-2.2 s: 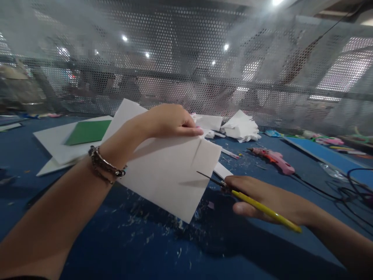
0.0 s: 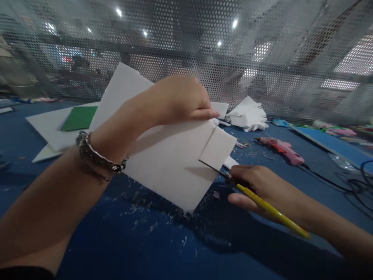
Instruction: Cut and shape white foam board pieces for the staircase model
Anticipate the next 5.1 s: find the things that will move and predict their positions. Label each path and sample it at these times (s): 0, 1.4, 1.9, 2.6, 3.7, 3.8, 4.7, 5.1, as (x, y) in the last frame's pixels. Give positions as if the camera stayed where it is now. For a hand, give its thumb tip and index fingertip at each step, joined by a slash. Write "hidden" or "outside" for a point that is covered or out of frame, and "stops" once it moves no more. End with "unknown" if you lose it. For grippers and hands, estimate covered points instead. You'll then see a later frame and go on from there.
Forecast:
large white foam board sheet: (166, 146) (169, 151) (166, 154) (141, 166) (141, 166) (141, 166) (149, 178) (152, 192)
scissors with yellow and red handles: (236, 184) (235, 187) (232, 185) (236, 178) (229, 168) (231, 162) (222, 147) (215, 139)
small white foam rectangle: hidden (216, 146) (212, 148) (215, 147) (164, 168) (166, 171) (182, 247) (182, 200)
left hand: (215, 116)/(191, 124) (212, 112)/(184, 120) (210, 118)/(183, 124) unknown
right hand: (222, 199)/(240, 197) (218, 198)/(235, 198) (219, 189)/(230, 193) (224, 182)/(237, 186) (223, 177)/(236, 176) (226, 171)/(238, 171) (222, 156)/(222, 151) (210, 150)/(216, 145)

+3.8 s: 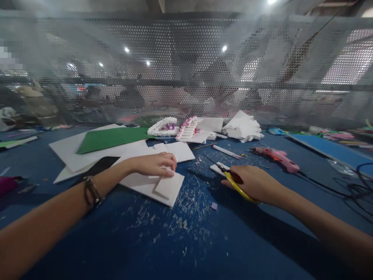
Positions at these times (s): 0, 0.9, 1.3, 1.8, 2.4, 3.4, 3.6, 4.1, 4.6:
large white foam board sheet: (146, 183) (152, 193) (155, 207) (155, 207) (155, 184) (183, 168) (193, 175) (207, 165) (204, 170)
scissors with yellow and red handles: (226, 173) (217, 160) (210, 153) (212, 152) (192, 141) (219, 150) (225, 155) (241, 156) (238, 163)
small white foam rectangle: (167, 185) (183, 260) (183, 213) (183, 213) (185, 220) (193, 219) (198, 210) (179, 185) (196, 203)
left hand: (174, 177)/(170, 178) (188, 253)/(192, 241) (173, 163)/(176, 157) (172, 155)/(175, 142) (165, 279)/(195, 214) (196, 234)/(209, 233) (205, 240)/(210, 233) (181, 193)/(182, 192) (192, 209)/(197, 205)
right hand: (222, 182)/(234, 182) (218, 168)/(218, 163) (207, 164)/(212, 158) (209, 161)/(216, 160) (186, 146)/(193, 147) (206, 173)/(218, 166) (214, 175)/(226, 172) (225, 169)/(240, 169) (222, 179)/(235, 179)

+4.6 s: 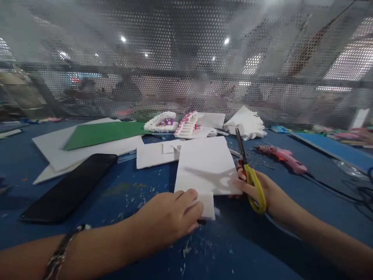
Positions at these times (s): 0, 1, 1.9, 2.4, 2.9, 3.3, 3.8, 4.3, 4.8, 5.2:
large white foam board sheet: (205, 170) (205, 167) (208, 149) (206, 149) (209, 143) (202, 154) (199, 155) (187, 144) (181, 143) (186, 147)
scissors with yellow and red handles: (245, 165) (251, 164) (259, 174) (257, 176) (262, 171) (253, 171) (252, 173) (260, 163) (251, 166) (245, 170)
small white foam rectangle: (195, 206) (195, 205) (204, 198) (204, 201) (209, 198) (209, 206) (209, 210) (202, 193) (200, 186) (206, 198)
left hand: (192, 217)/(198, 212) (191, 216)/(200, 202) (195, 210)/(203, 198) (196, 214)/(204, 202) (194, 196)/(189, 169) (197, 200)/(205, 192) (198, 207)/(206, 187) (194, 189)/(196, 176) (191, 182)/(193, 174) (200, 198)/(196, 207)
right hand: (227, 183)/(242, 183) (230, 184)/(245, 180) (223, 193)/(220, 183) (219, 202)/(212, 188) (224, 193)/(218, 174) (223, 201)/(214, 175) (222, 202)/(219, 190) (232, 176)/(245, 184) (225, 188)/(237, 188) (218, 195)/(232, 190)

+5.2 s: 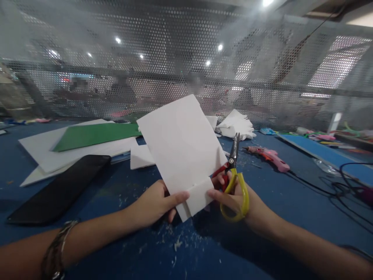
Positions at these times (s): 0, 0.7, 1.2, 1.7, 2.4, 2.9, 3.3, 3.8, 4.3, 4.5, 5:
large white foam board sheet: (180, 148) (185, 163) (185, 162) (190, 151) (189, 147) (194, 144) (198, 149) (197, 149) (197, 148) (192, 156) (188, 152)
scissors with yellow and red handles: (233, 167) (215, 151) (188, 160) (188, 163) (193, 153) (192, 158) (188, 159) (184, 163) (183, 161) (191, 152) (201, 143)
small white foam rectangle: (199, 196) (200, 181) (186, 194) (187, 190) (182, 177) (181, 176) (176, 176) (173, 181) (173, 183) (173, 178) (166, 168)
left hand: (192, 194)/(188, 203) (176, 183)/(182, 173) (176, 180)/(181, 170) (178, 175)/(181, 164) (179, 179)/(181, 161) (184, 179)/(187, 169) (180, 181)/(182, 174) (174, 186)/(181, 180) (179, 180)/(180, 174) (177, 179)/(176, 182) (173, 171)/(170, 179)
right hand: (208, 191)/(221, 186) (204, 171)/(213, 168) (185, 181)/(188, 175) (188, 177)/(194, 172) (187, 169)/(193, 164) (186, 172)/(188, 163) (188, 174)/(190, 167) (182, 177)/(189, 170) (182, 177)/(188, 170) (185, 167)/(190, 162) (193, 154)/(200, 154)

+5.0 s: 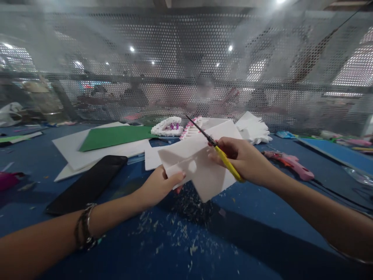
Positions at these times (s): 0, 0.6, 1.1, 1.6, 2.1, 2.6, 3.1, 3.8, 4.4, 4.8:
large white foam board sheet: (203, 156) (196, 143) (201, 120) (199, 109) (210, 117) (187, 133) (164, 114) (173, 115) stops
scissors with yellow and red handles: (216, 147) (238, 129) (233, 141) (221, 155) (218, 172) (215, 173) (211, 160) (204, 174) (209, 175) (209, 174)
small white foam rectangle: (181, 171) (175, 158) (172, 151) (175, 149) (189, 162) (190, 175) (177, 155) (184, 160) (188, 166) (188, 168)
left hand: (188, 174)/(185, 182) (179, 158)/(180, 154) (176, 150)/(171, 152) (180, 151)/(177, 152) (193, 165)/(194, 159) (187, 172)/(190, 162) (176, 152)/(175, 145) (180, 155)/(180, 145) (186, 162)/(184, 145) (186, 164)/(185, 147)
right hand: (208, 158)/(215, 158) (216, 142)/(231, 143) (210, 148)/(213, 149) (200, 163)/(199, 159) (190, 177)/(195, 172) (191, 188)/(193, 178) (193, 180)/(196, 180) (191, 196)/(187, 175) (195, 175)/(197, 188) (198, 175)/(206, 192)

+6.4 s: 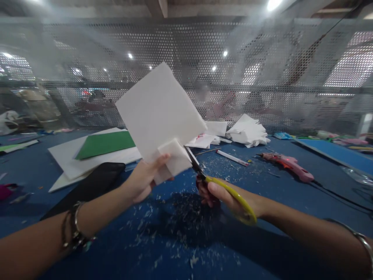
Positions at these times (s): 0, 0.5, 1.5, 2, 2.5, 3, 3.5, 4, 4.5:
large white foam board sheet: (160, 117) (159, 115) (184, 126) (166, 123) (170, 135) (157, 151) (153, 152) (150, 154) (152, 155)
scissors with yellow and red handles: (203, 176) (235, 172) (234, 171) (222, 162) (224, 158) (227, 150) (222, 153) (216, 163) (216, 164)
small white foam rectangle: (175, 156) (167, 155) (181, 171) (180, 161) (191, 168) (197, 164) (193, 173) (188, 175) (185, 174)
left hand: (174, 157)/(169, 151) (167, 152)/(165, 146) (178, 164)/(178, 152) (180, 160)/(179, 153) (186, 170)/(185, 167) (189, 183)/(191, 187) (190, 184)/(192, 185) (192, 185)/(194, 183) (191, 180)/(189, 180)
right hand: (206, 186)/(211, 200) (255, 178)/(244, 195) (244, 163)/(248, 182) (196, 185)/(206, 176) (200, 171)/(213, 169) (206, 162)/(213, 162) (200, 171)/(206, 169) (195, 176)/(198, 171) (197, 177)/(199, 177)

